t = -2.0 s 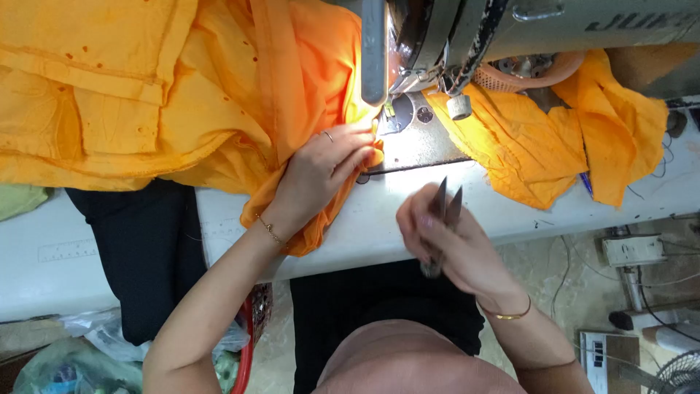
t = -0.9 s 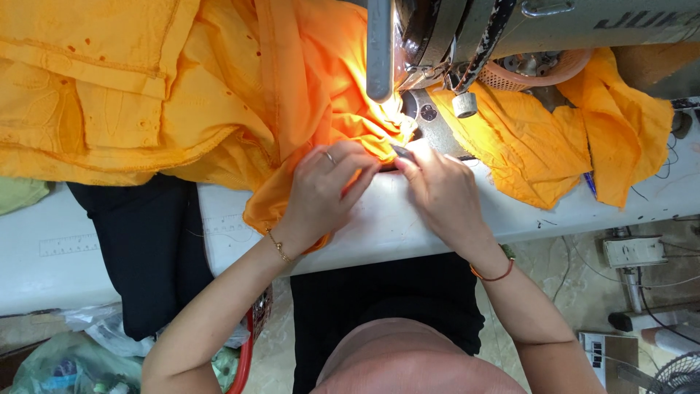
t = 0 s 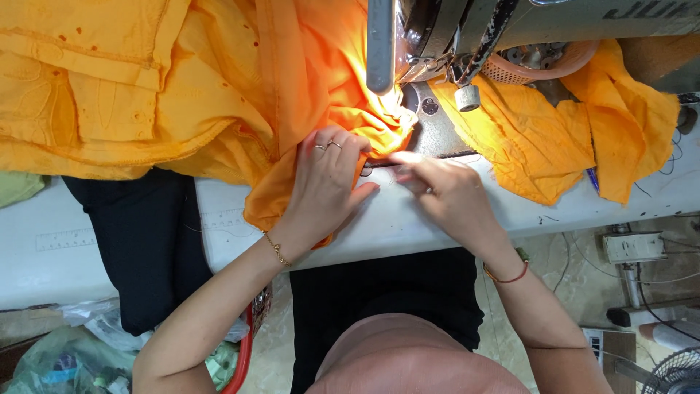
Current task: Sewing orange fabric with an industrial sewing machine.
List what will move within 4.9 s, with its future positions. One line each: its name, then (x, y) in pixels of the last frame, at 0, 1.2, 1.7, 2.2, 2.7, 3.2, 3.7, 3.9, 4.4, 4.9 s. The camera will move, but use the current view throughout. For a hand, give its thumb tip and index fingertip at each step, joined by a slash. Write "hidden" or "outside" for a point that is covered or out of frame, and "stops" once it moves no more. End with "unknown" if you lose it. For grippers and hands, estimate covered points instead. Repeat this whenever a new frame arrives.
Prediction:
large orange garment: (219, 96) (227, 95) (231, 91) (256, 85) (215, 100) (218, 91) (221, 95) (222, 97) (219, 99) (218, 101)
metal thread snips: (416, 175) (428, 195) (454, 168) outside (514, 145) (421, 124) (410, 146) (413, 140) (414, 140) (436, 121)
left hand: (374, 185)/(366, 148) (365, 156)/(354, 155) (354, 165)/(348, 160) (356, 162)/(346, 159) (356, 171)/(347, 167) (304, 178)/(298, 175) (321, 170)/(313, 170) (327, 184)/(324, 146) (375, 156)/(365, 154) (336, 153)/(325, 152)
right hand: (417, 188)/(395, 158) (409, 201)/(415, 159) (454, 158)/(461, 159) outside (499, 135)/(494, 127) (411, 132)/(403, 118) (386, 154)/(396, 141) (388, 146)/(406, 145) (393, 146)/(402, 136) (413, 124)/(418, 124)

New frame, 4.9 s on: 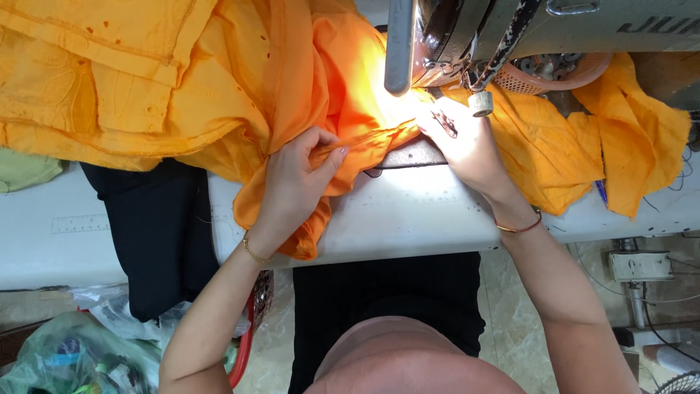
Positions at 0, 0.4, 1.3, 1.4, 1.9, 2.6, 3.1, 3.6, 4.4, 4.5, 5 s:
metal thread snips: (444, 123) (425, 160) (431, 161) (429, 160) (430, 153) (430, 145) (424, 159) (474, 159) (451, 194) (448, 194) (463, 183)
left hand: (344, 149)/(332, 148) (342, 162)/(338, 165) (405, 184)/(410, 182) (397, 155)/(404, 160) (381, 128)/(389, 123) (386, 138)/(401, 132) (390, 153)/(405, 154) (389, 149)/(408, 142) (421, 179)/(427, 164) (422, 180)/(426, 167) (410, 166)/(410, 153)
right hand: (421, 124)/(426, 125) (419, 154)/(420, 142) (423, 150)/(432, 141) (421, 154)/(433, 144) (432, 146)/(421, 122) (413, 158)/(428, 134) (402, 157)/(415, 141) (455, 137)/(461, 142) (429, 178)/(440, 172) (427, 177)/(437, 172) (448, 158)/(443, 163)

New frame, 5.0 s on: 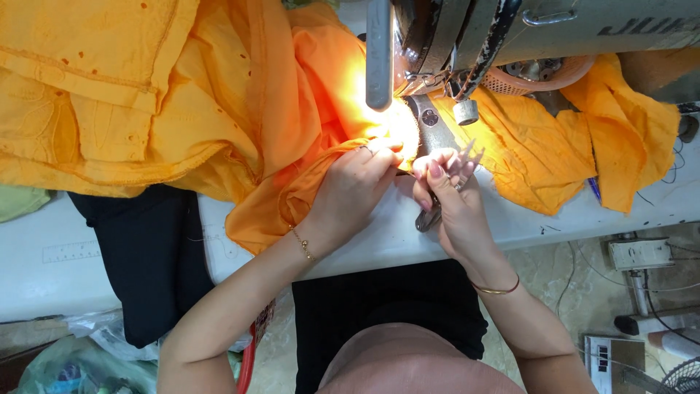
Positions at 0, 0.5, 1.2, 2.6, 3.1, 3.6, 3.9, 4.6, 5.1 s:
large orange garment: (219, 112) (217, 111) (215, 114) (207, 102) stops
metal thread snips: (448, 188) (452, 208) (420, 190) (423, 123) (425, 125) (427, 123) (425, 123) (416, 133) (392, 148)
left hand: (394, 175)/(394, 162) (400, 208)/(415, 194) (403, 224)/(414, 212) (358, 130)/(357, 137) (358, 131)/(361, 131) (361, 140)/(362, 138) (361, 143)/(364, 134) stops
right hand: (432, 165)/(427, 170) (425, 197)/(430, 194) (411, 199)/(417, 185) (408, 133)/(428, 132) (402, 130)/(409, 123) (407, 126)/(417, 125) (401, 126)/(408, 120) (393, 150)/(410, 106) (380, 151)/(381, 130)

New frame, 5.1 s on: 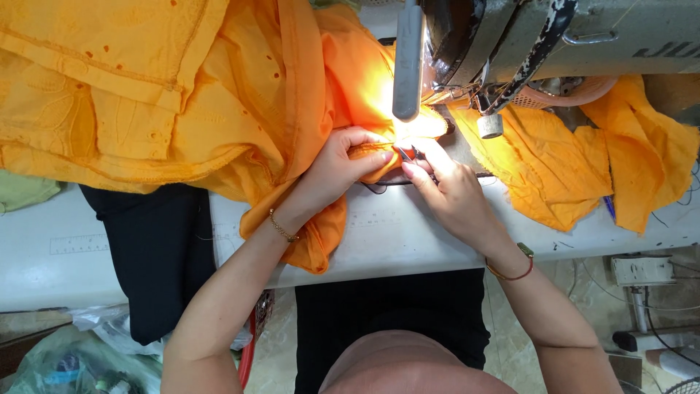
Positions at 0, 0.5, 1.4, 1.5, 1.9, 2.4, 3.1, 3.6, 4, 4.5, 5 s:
metal thread snips: (420, 165) (414, 165) (416, 162) (424, 155) (433, 162) (436, 150) (437, 159) (423, 158) (415, 157) (426, 160) (450, 150)
right hand: (408, 168)/(409, 146) (401, 171)/(410, 148) (402, 171)/(413, 153) (407, 164)/(416, 144) (407, 162)/(416, 152) (419, 149)/(434, 156) (422, 163)/(448, 148) (418, 166)/(434, 150) (409, 168)/(420, 159) (409, 166)/(420, 148) (427, 147)/(443, 146)

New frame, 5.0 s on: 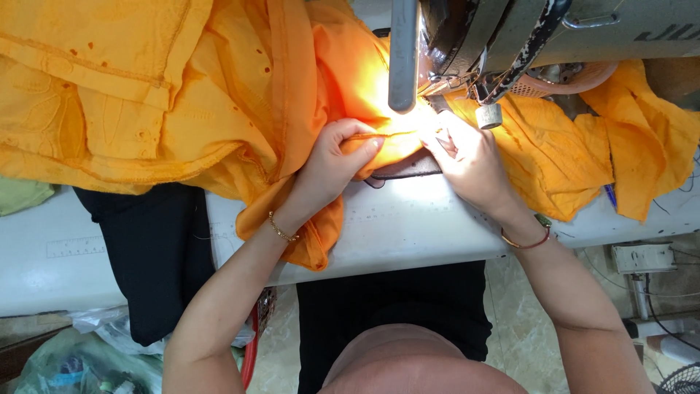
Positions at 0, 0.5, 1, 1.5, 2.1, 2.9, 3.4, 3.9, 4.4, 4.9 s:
metal thread snips: (446, 142) (438, 158) (433, 164) (430, 163) (434, 161) (415, 159) (436, 156) (446, 151) (444, 142) (446, 143)
left hand: (379, 143)/(378, 145) (410, 211)/(413, 214) (380, 143)/(391, 149) (383, 144)/(391, 147) (386, 148)/(396, 152) (387, 151)/(397, 162) (385, 151)/(387, 172) (384, 150)/(386, 170) (384, 148)/(394, 161) (389, 151)/(395, 158)
right hand: (423, 140)/(439, 139) (413, 152)/(425, 139) (416, 154)/(430, 151) (418, 159)/(420, 145) (431, 163)/(432, 151) (407, 165)/(412, 155) (424, 162)/(428, 151) (425, 149)/(435, 137) (414, 142)/(433, 139) (422, 143)/(434, 135)

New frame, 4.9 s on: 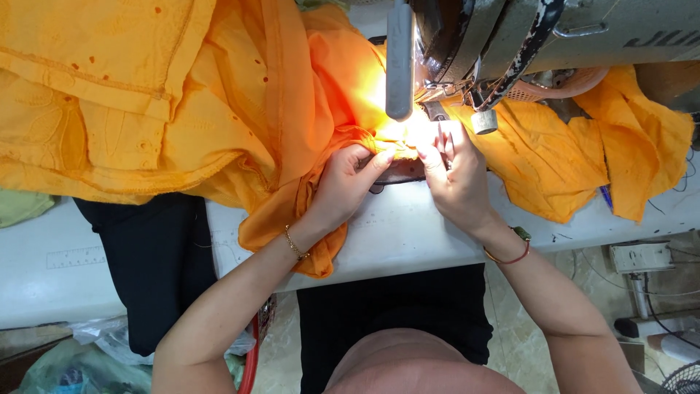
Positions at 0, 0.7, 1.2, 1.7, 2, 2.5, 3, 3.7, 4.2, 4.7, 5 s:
large orange garment: (227, 118) (228, 116) (226, 117) (222, 116) (222, 114) (224, 116) (226, 117) (226, 117) (221, 111) stops
metal thread snips: (444, 148) (435, 159) (438, 166) (448, 168) (448, 172) (435, 199) (423, 201) (425, 201) (434, 159) (428, 135) (429, 135)
left hand: (388, 156)/(393, 163) (387, 154)/(397, 153) (380, 149)/(394, 142) (414, 176)/(409, 156) (407, 164)/(407, 155) (392, 150)/(394, 141) (395, 153)/(399, 142) (401, 160)/(404, 144) (388, 162)/(385, 134) (371, 137)/(367, 146) (370, 137)/(372, 145)
right hand: (420, 148)/(432, 140) (417, 144)/(420, 143) (417, 153)/(420, 156) (429, 146)/(431, 151) (432, 153)/(431, 156) (450, 151)/(415, 177) (423, 157)/(403, 181) (426, 156)/(411, 178) (413, 159)/(423, 127) (407, 141)/(407, 134) (405, 140)/(409, 122)

